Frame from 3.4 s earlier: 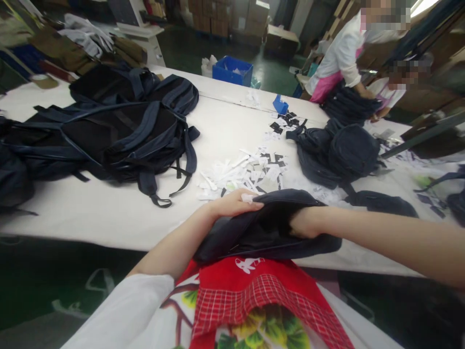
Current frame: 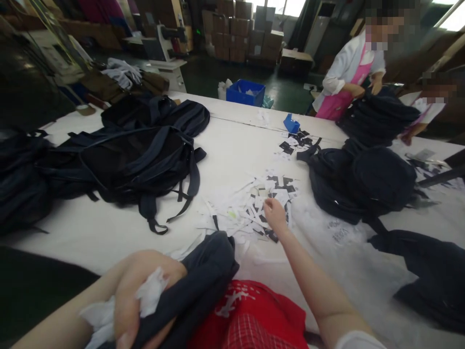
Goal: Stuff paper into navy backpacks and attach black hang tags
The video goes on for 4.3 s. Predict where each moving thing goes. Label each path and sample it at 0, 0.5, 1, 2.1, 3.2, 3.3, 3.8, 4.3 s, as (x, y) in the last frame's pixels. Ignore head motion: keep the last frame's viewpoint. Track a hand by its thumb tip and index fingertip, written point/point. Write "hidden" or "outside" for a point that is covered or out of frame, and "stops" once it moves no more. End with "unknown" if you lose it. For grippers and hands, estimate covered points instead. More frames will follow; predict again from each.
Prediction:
navy backpack: hidden hidden hidden (174, 329) (186, 324) (185, 329) stops
black hang tag: hidden (276, 200) (278, 202) (282, 230) (286, 233) (284, 235) (280, 242) (283, 239)
large white paper wad: hidden hidden hidden (253, 220) (266, 242) (264, 244) (261, 243) (259, 241)
right hand: (266, 205)/(264, 204) (273, 206)/(281, 194) (286, 196)/(286, 198) (298, 244)/(285, 232) (298, 250)/(293, 245) (287, 251)/(284, 247) (294, 251)/(295, 244) (308, 248)/(304, 234)

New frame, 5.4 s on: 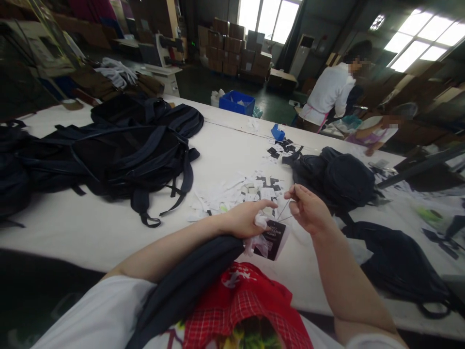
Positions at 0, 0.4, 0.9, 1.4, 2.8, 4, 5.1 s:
navy backpack: (187, 281) (193, 270) (185, 265) (170, 274) (178, 260) (175, 253) (171, 260)
black hang tag: (272, 238) (267, 204) (227, 187) (232, 181) (246, 176) (241, 184) (229, 195)
large white paper wad: (259, 231) (258, 204) (214, 187) (127, 261) (195, 200) (163, 221) (176, 193)
left hand: (267, 228)/(277, 210) (258, 204)/(264, 199) (216, 192)/(224, 181) (151, 258)/(155, 251) (217, 213)/(214, 205) (184, 194)/(180, 202) (212, 205)/(202, 151)
right hand: (295, 183)/(294, 191) (280, 179)/(278, 188) (262, 213)/(254, 213) (215, 228)/(210, 208) (221, 204)/(224, 181) (233, 206)/(235, 182) (230, 197)/(225, 201)

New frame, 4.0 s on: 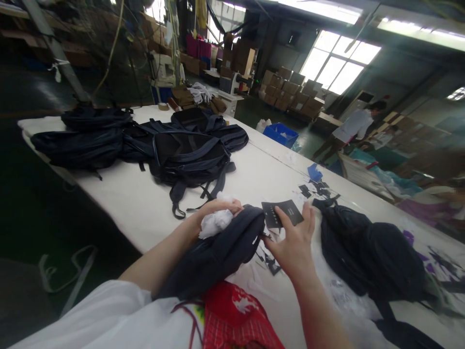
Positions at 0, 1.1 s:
large white paper wad: (216, 221) (240, 204)
left hand: (241, 206)/(230, 210) (264, 226)/(272, 178)
right hand: (267, 232)/(277, 210) (281, 225)/(274, 226)

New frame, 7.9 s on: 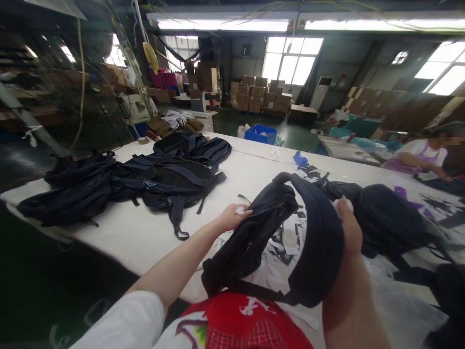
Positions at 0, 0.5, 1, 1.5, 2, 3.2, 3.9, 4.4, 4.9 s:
navy backpack: (258, 238) (233, 241) (235, 241) (231, 241) (244, 234) (240, 235) (247, 239) (258, 244) (263, 262)
large white paper wad: (240, 210) (223, 216) (156, 231) (242, 227) (241, 226) (179, 292) (239, 231) (251, 221) (274, 242)
small white paper wad: (347, 205) (275, 208) (281, 208) (264, 211) (270, 208) (285, 210) (259, 239) (278, 231) hidden
left hand: (254, 211)/(243, 217) (236, 219)/(228, 224) (183, 212)/(173, 217) (242, 220)/(243, 219) (243, 217)/(243, 216) (194, 260)/(187, 276) (254, 218)/(255, 222) (266, 209)/(266, 213) (279, 245)/(279, 251)
right hand: (325, 198)/(302, 201) (270, 210)/(273, 211) (269, 208)/(271, 212) (253, 212)/(254, 217) (259, 206)/(259, 212) (274, 207)/(276, 212) (267, 239)/(257, 231) (284, 239)/(280, 233) unknown

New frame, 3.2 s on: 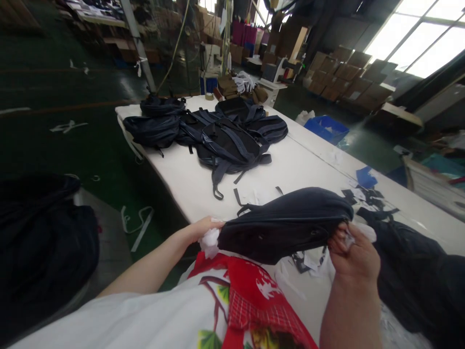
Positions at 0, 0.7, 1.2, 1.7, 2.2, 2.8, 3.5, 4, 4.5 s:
navy backpack: (283, 228) (293, 237) (294, 245) (299, 266) (285, 237) (282, 207) (287, 218) (279, 216) (279, 219)
large white paper wad: (211, 240) (284, 224) (299, 221) (319, 255) (281, 211) (309, 233) (260, 198) (236, 180) (224, 183)
small white paper wad: (357, 234) (310, 245) (320, 245) hidden hidden hidden hidden hidden hidden
left hand: (229, 223)/(219, 232) (310, 221)/(304, 225) (325, 219)/(319, 221) (326, 262)/(321, 267) (297, 216)/(299, 219) (316, 234)/(303, 227) unknown
right hand: (343, 224)/(340, 228) (320, 251)/(311, 237) (325, 256)/(321, 247) unknown

